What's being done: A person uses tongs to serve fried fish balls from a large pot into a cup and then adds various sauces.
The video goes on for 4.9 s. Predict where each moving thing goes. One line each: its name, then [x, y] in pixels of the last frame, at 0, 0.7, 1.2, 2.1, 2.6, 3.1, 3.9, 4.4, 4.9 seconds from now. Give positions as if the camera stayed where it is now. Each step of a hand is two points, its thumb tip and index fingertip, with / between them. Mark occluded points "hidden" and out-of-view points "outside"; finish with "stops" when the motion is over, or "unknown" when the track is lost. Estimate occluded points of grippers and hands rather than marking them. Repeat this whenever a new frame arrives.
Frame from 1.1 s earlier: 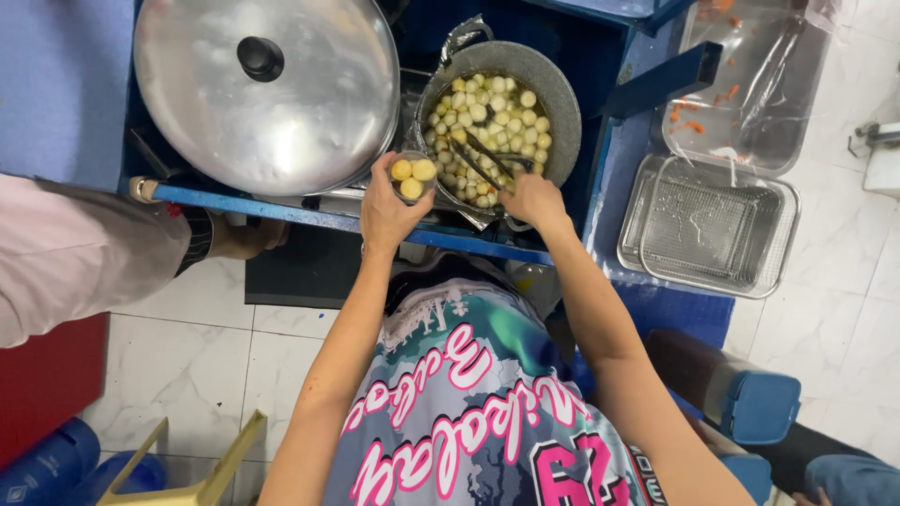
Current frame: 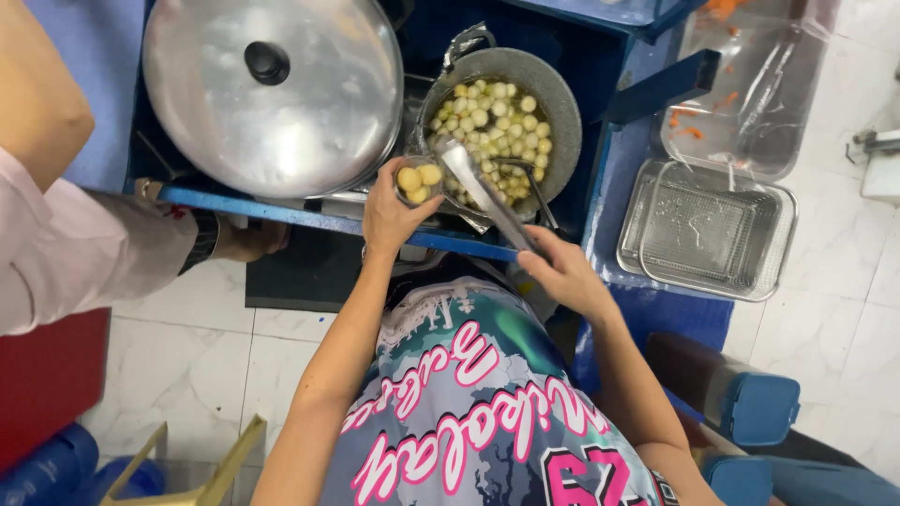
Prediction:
clear plastic cup of fish balls: [418, 181] [425, 181] [451, 106] [468, 307] [477, 354] [482, 389] [552, 403] [599, 424] outside
metal tongs: [485, 197] [680, 247] stops
black sauce ladle with gray handle: hidden hidden [639, 425] [639, 425] [639, 425] [639, 425] [646, 461] [650, 484] outside
left hand: [441, 197]/[402, 159] [447, 206]/[424, 155] [454, 147]/[482, 77] [465, 335]/[481, 279] [475, 385]/[491, 327] [475, 417]/[496, 363] [534, 440]/[576, 378] [575, 453]/[628, 407] outside
right hand: [519, 254]/[517, 228] [663, 281]/[704, 282] [769, 421]/[765, 439] [716, 385]/[746, 402] [715, 381]/[746, 398] outside [614, 413]/[630, 414] outside/[618, 478] outside

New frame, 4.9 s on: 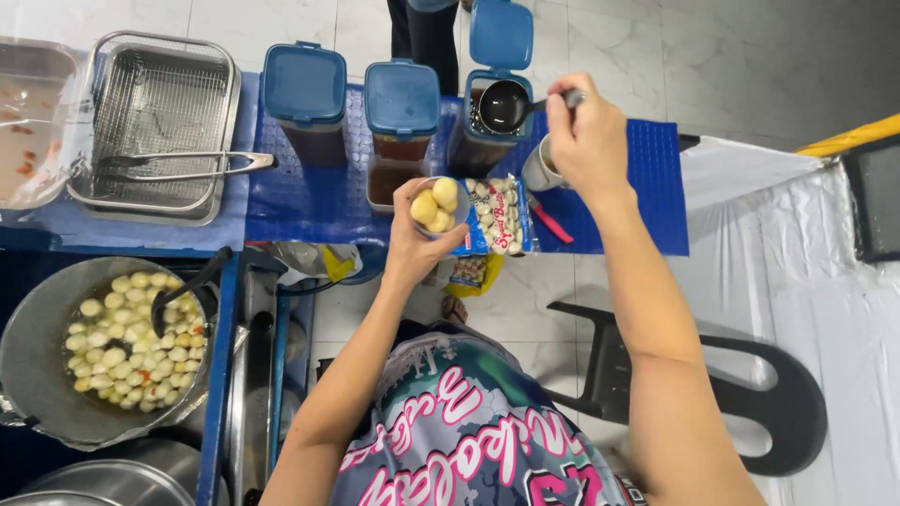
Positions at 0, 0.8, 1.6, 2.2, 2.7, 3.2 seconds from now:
clear plastic cup of fish balls: [439, 207] [472, 145] [468, 142] [475, 142] [468, 143] [467, 142]
black sauce ladle with gray handle: [529, 105] [546, 92] [535, 101] [543, 92] [522, 100] [541, 100]
left hand: [463, 229]/[429, 184] [498, 161]/[457, 122] [500, 159]/[452, 118] stops
right hand: [554, 96]/[552, 101] [590, 70]/[585, 73] [560, 131]/[542, 133] [584, 68]/[581, 69] [556, 107]/[548, 108] [564, 114]/[549, 117]

